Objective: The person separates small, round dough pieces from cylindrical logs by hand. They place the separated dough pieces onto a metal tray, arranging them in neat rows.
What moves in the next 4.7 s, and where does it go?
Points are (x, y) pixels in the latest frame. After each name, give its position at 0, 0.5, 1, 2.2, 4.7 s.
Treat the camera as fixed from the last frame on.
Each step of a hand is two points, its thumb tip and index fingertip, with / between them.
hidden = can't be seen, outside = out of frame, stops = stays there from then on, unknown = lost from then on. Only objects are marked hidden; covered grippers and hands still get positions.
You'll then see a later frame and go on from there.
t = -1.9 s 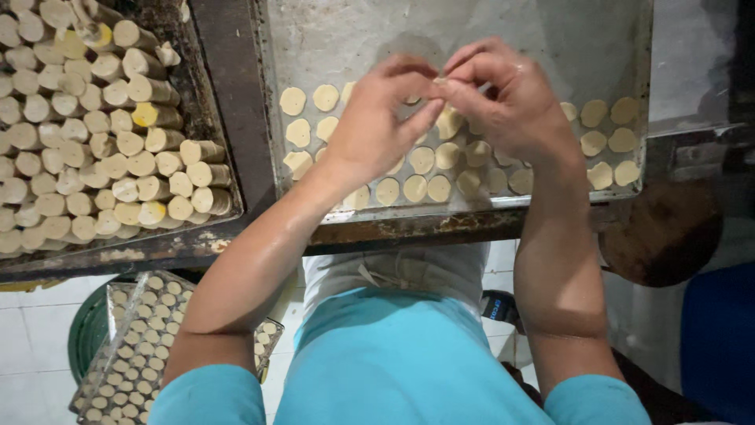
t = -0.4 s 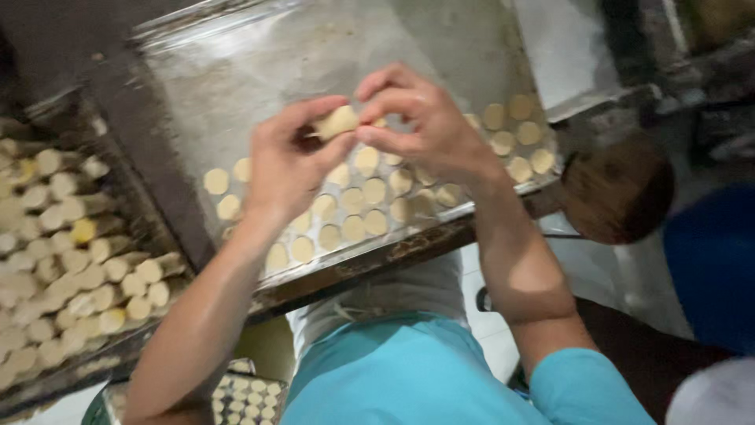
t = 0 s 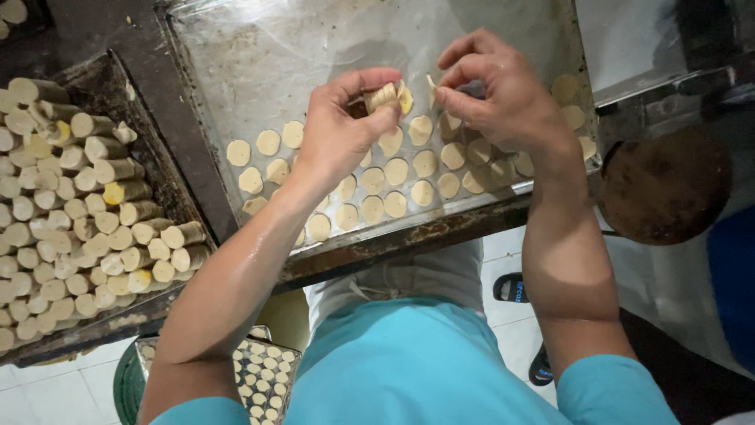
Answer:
cylindrical stack of dough slices: (383, 99) (370, 99) (389, 98) (447, 76) (510, 62)
yellow dough disc: (405, 100) (426, 104) stops
left hand: (395, 107)/(398, 78) (397, 90)/(395, 97) (422, 97)/(413, 87) (448, 88)/(455, 58) (503, 78)/(512, 58)
right hand: (440, 95)/(444, 93) (450, 82)/(459, 80) (446, 90)/(447, 91) (448, 80)/(448, 68) (604, 83)/(604, 78)

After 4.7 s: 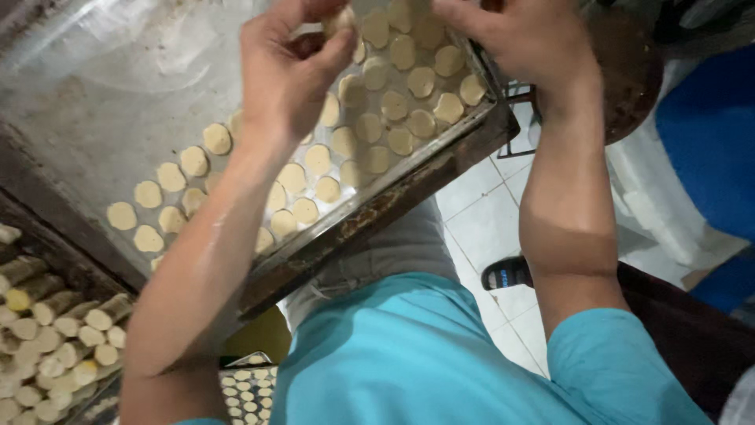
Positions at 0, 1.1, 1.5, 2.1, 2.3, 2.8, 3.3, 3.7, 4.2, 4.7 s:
cylindrical stack of dough slices: (339, 21) outside outside outside (281, 31) (216, 187) (135, 248) (145, 252) (153, 252) (144, 254)
pale dough disc: hidden hidden hidden hidden hidden hidden hidden outside (6, 301) outside
left hand: (344, 40)/(345, 14) (612, 181)/(650, 143) (420, 186)/(426, 143) outside outside (233, 198)/(220, 160) (150, 253)/(127, 236) (158, 255)/(135, 240) (166, 254)/(141, 236) (149, 260)/(133, 239)
right hand: (454, 8)/(455, 2) (475, 108)/(478, 105) (493, 72)/(473, 62) (594, 56)/(602, 43) (650, 25)/(671, 0) (300, 63)/(285, 41) (138, 242)/(140, 221) (138, 264)/(146, 252) (164, 190)/(167, 181) (171, 172)/(177, 169)

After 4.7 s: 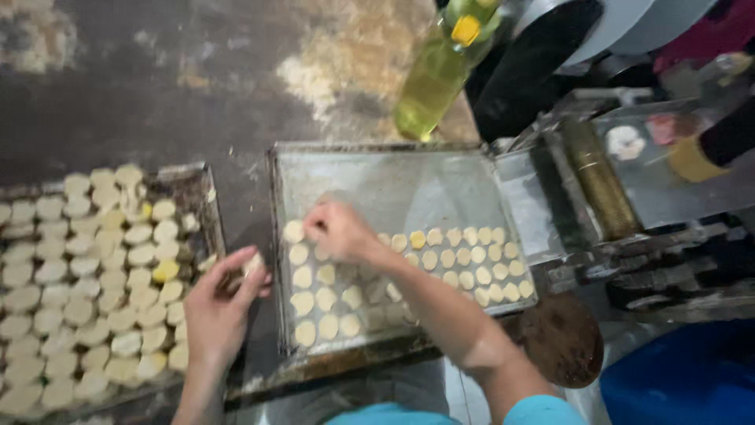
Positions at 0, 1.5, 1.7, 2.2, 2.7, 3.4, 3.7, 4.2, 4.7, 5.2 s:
cylindrical stack of dough slices: (254, 268) (277, 230) (279, 226) (291, 231) (327, 217) (327, 210) (334, 207) (335, 208) (342, 208) (352, 210)
left hand: (257, 274)/(252, 253) (279, 235)/(279, 219) (284, 230)/(281, 218) (295, 238)/(290, 222) (330, 221)/(330, 208) (328, 215)/(326, 195) (339, 214)/(332, 186) (340, 213)/(332, 185) (344, 213)/(334, 192) (353, 220)/(343, 218)
right hand: (308, 230)/(308, 230) (297, 231)/(298, 230) (319, 227)/(321, 223) (325, 229)/(333, 227) (339, 219)/(342, 218) (353, 213)/(356, 210) (346, 211)/(349, 213) (344, 214)/(351, 211) (365, 214)/(373, 215) (364, 217)/(365, 217)

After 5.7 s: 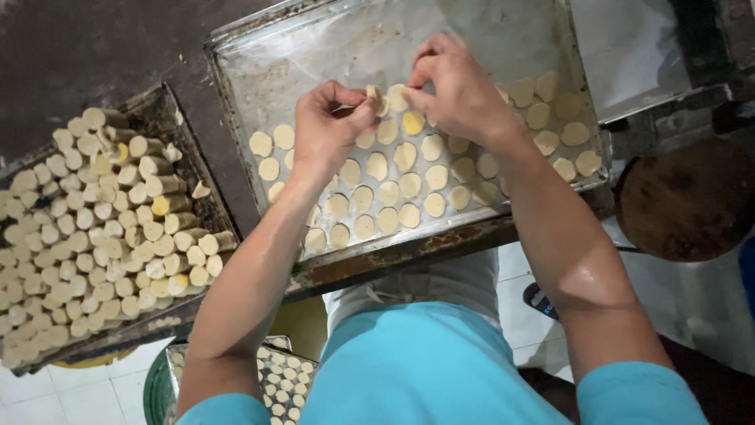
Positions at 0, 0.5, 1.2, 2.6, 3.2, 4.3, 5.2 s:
cylindrical stack of dough slices: (374, 96) (406, 88) (430, 80) hidden hidden hidden hidden
cylindrical stack of dough slices: hidden hidden hidden hidden (219, 151) (256, 130) (286, 119)
left hand: (376, 98)/(367, 105) (403, 96)/(402, 97) (426, 84)/(424, 87) (138, 131)/(114, 118) (238, 156)/(217, 129) (268, 135)/(254, 110) (295, 123)/(289, 97)
right hand: (401, 97)/(412, 90) (430, 90)/(442, 81) (465, 77)/(475, 72) (364, 135)/(365, 109) (245, 147)/(241, 144) (290, 122)/(306, 119) (320, 110)/(326, 104)

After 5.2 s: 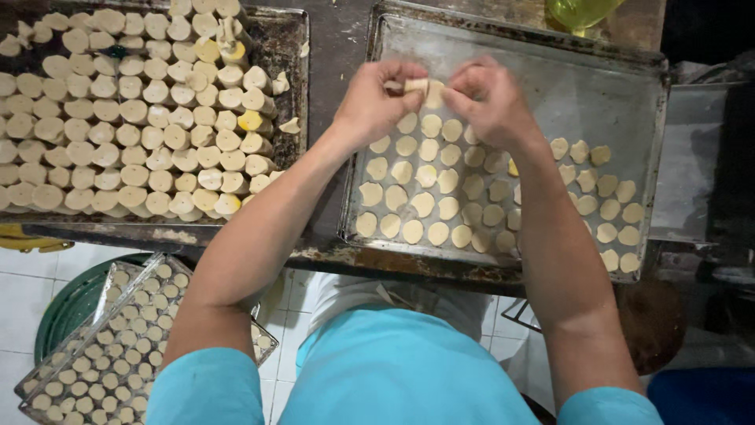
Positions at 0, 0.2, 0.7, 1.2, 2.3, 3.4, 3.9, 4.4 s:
cylindrical stack of dough slices: (415, 87) (420, 85) (435, 91) (471, 91) (510, 99) hidden hidden hidden
left hand: (423, 95)/(428, 71) (423, 97)/(425, 70) (440, 101)/(442, 83) (474, 105)/(480, 82) (512, 109)/(519, 92) (579, 116)/(582, 99) (598, 150)/(596, 129) (594, 117)/(591, 106)
right hand: (444, 96)/(449, 95) (451, 99)/(464, 98) (465, 99)/(475, 102) (489, 106)/(493, 102) (530, 107)/(535, 103) (563, 112)/(569, 112) unknown

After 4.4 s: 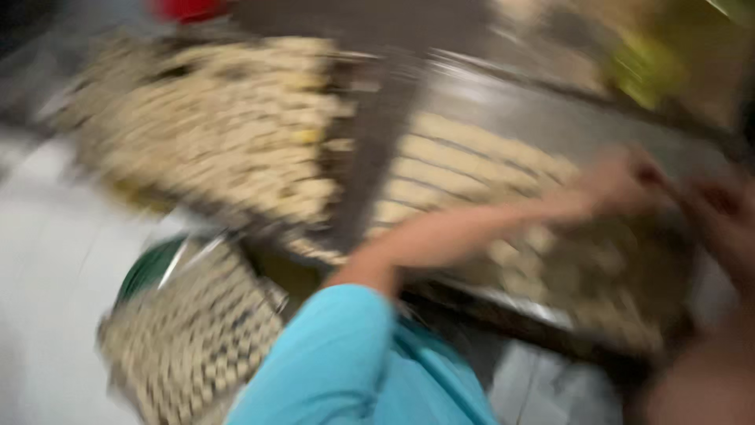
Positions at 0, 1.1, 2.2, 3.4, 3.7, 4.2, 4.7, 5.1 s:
cylindrical stack of dough slices: hidden (694, 216) hidden (722, 187) hidden hidden hidden hidden
left hand: (658, 197)/(655, 187) (688, 221)/(677, 218) (689, 202)/(691, 195) (719, 184)/(716, 187) (684, 186)/(675, 183) (672, 181)/(674, 178) (357, 54)/(361, 36) (433, 83)/(436, 63)

